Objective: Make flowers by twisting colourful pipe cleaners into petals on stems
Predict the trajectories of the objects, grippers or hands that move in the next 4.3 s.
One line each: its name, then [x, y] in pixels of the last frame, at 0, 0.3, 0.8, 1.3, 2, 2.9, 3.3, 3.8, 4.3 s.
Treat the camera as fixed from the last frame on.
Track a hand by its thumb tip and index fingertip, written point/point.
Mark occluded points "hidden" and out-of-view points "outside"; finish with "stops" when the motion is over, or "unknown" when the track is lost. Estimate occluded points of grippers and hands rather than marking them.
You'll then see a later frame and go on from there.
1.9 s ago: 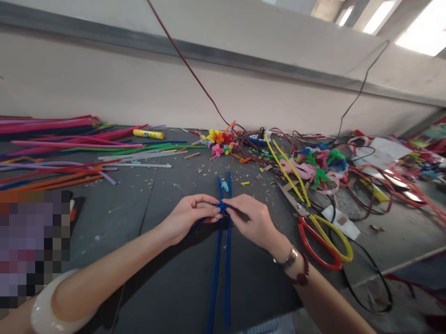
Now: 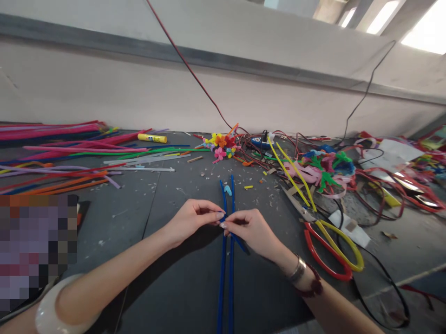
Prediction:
short blue pipe cleaner: [225, 224] [224, 216] [222, 213] [221, 213] [226, 221] [221, 216] [223, 216] [223, 214] [224, 210]
left hand: [226, 217]/[226, 215] [222, 212]/[223, 210] [224, 216]/[225, 211] [224, 216]/[223, 211] [225, 218]/[223, 215] [223, 215]/[222, 212] [222, 215]/[224, 210] [222, 211]/[223, 213] [219, 202]/[220, 202]
right hand: [222, 225]/[220, 230] [223, 223]/[221, 223] [225, 221]/[225, 219] [228, 220]/[222, 219] [225, 221]/[225, 225] [227, 224]/[225, 230] [228, 221]/[224, 222] [225, 218]/[224, 222] [225, 216]/[226, 221]

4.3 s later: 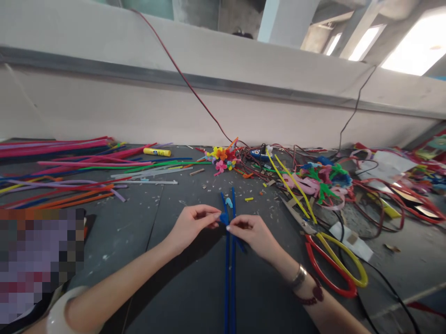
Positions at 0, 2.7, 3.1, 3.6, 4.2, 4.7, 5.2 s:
red and yellow scissors: [323, 248] hidden hidden hidden [283, 300] [275, 292] [330, 252]
short blue pipe cleaner: [226, 223] [246, 226] stops
left hand: [221, 215]/[223, 214] [232, 232]/[233, 230] [232, 236]/[235, 235] [232, 238]/[234, 240] [232, 239]/[234, 242] [227, 233]/[229, 234] [204, 218]/[209, 212]

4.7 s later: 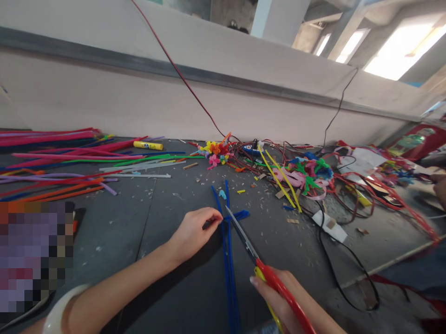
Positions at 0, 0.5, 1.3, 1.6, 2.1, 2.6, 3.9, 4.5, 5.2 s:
red and yellow scissors: [262, 268] [310, 234] [306, 236] stops
short blue pipe cleaner: [238, 214] [254, 209] stops
long blue pipe cleaner: [230, 255] [230, 255] [230, 255] [231, 256] [238, 246] [197, 217] [176, 211] [171, 259] [174, 247]
left hand: [219, 222]/[222, 223] [198, 209]/[202, 203] [222, 235]/[224, 235] [218, 230]/[222, 229] [220, 216]/[222, 215] [214, 201]/[219, 205] [214, 206]/[221, 207] [216, 212]/[213, 220] [214, 213]/[211, 223]
right hand: [252, 275]/[268, 293] [307, 237]/[317, 246] [240, 208]/[232, 206] [225, 211]/[219, 211] [230, 209]/[223, 208] [221, 211]/[211, 206] [234, 213]/[225, 212] [219, 214]/[209, 211] [219, 213]/[211, 209]

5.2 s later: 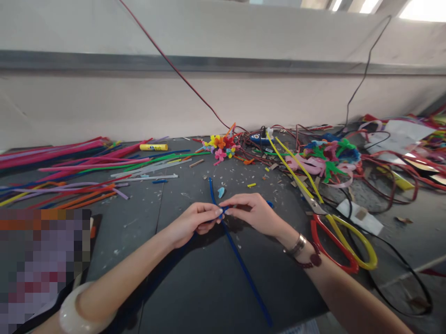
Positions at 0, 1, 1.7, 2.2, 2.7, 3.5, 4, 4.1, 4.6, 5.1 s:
long blue pipe cleaner: [178, 255] [216, 209] [212, 213] [209, 215] [169, 259] [192, 273] [246, 275] [249, 277] [257, 267] [275, 269]
left hand: [223, 212]/[220, 223] [222, 207]/[224, 216] [220, 214]/[224, 205] [221, 212]/[225, 206] [225, 212]/[226, 216] [222, 215]/[224, 212] [222, 214]/[219, 212] [221, 212]/[219, 212] [221, 207]/[218, 208] [219, 205]/[214, 209]
right hand: [227, 212]/[219, 208] [224, 210]/[220, 203] [229, 209]/[222, 211] [228, 211]/[224, 210] [228, 207]/[226, 212] [228, 208]/[224, 209] [220, 215]/[220, 222] [221, 215]/[219, 221] [221, 216]/[220, 215] [223, 211]/[220, 217]

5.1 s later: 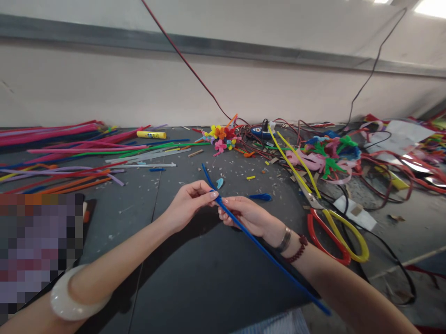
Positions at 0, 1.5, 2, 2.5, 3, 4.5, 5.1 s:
red and yellow scissors: [326, 224] [326, 224] [326, 224] [326, 224] [324, 230] hidden [282, 256]
long blue pipe cleaner: [272, 258] [267, 241] [258, 232] [194, 246] [200, 224] [202, 224] [204, 225]
left hand: [218, 194]/[212, 198] [216, 199]/[217, 198] [217, 194]/[217, 193] [233, 216]/[237, 218] [225, 202]/[230, 208] [228, 207]/[230, 217] [229, 210]/[231, 221]
right hand: [222, 201]/[218, 207] [220, 204]/[223, 213] [224, 204]/[224, 209] [227, 191]/[228, 198] [294, 198]/[290, 192] unknown

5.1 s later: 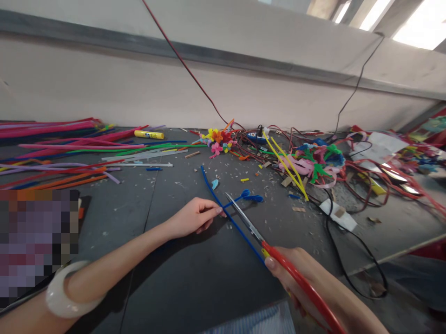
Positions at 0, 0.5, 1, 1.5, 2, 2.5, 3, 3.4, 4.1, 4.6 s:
red and yellow scissors: [269, 250] [269, 253] [311, 220] stops
long blue pipe cleaner: [199, 223] [195, 226] [192, 229] [205, 209] [205, 211] [204, 200] [224, 199] [229, 204] [225, 203] [224, 205]
left hand: [223, 209]/[224, 220] [223, 210]/[224, 221] [223, 212]/[226, 221] [221, 205]/[226, 210] [221, 209]/[225, 214] [211, 201]/[215, 199] [223, 206]/[225, 207] [218, 200]/[216, 204] [220, 205]/[219, 208] [222, 210]/[221, 212]
right hand: [263, 258]/[276, 284] [260, 259]/[274, 286] [308, 221]/[317, 220] [250, 211]/[232, 191] [234, 209]/[220, 190] [227, 205]/[223, 208] [224, 205]/[220, 201] [232, 209]/[223, 202] [230, 209]/[220, 203] [231, 209]/[220, 212]

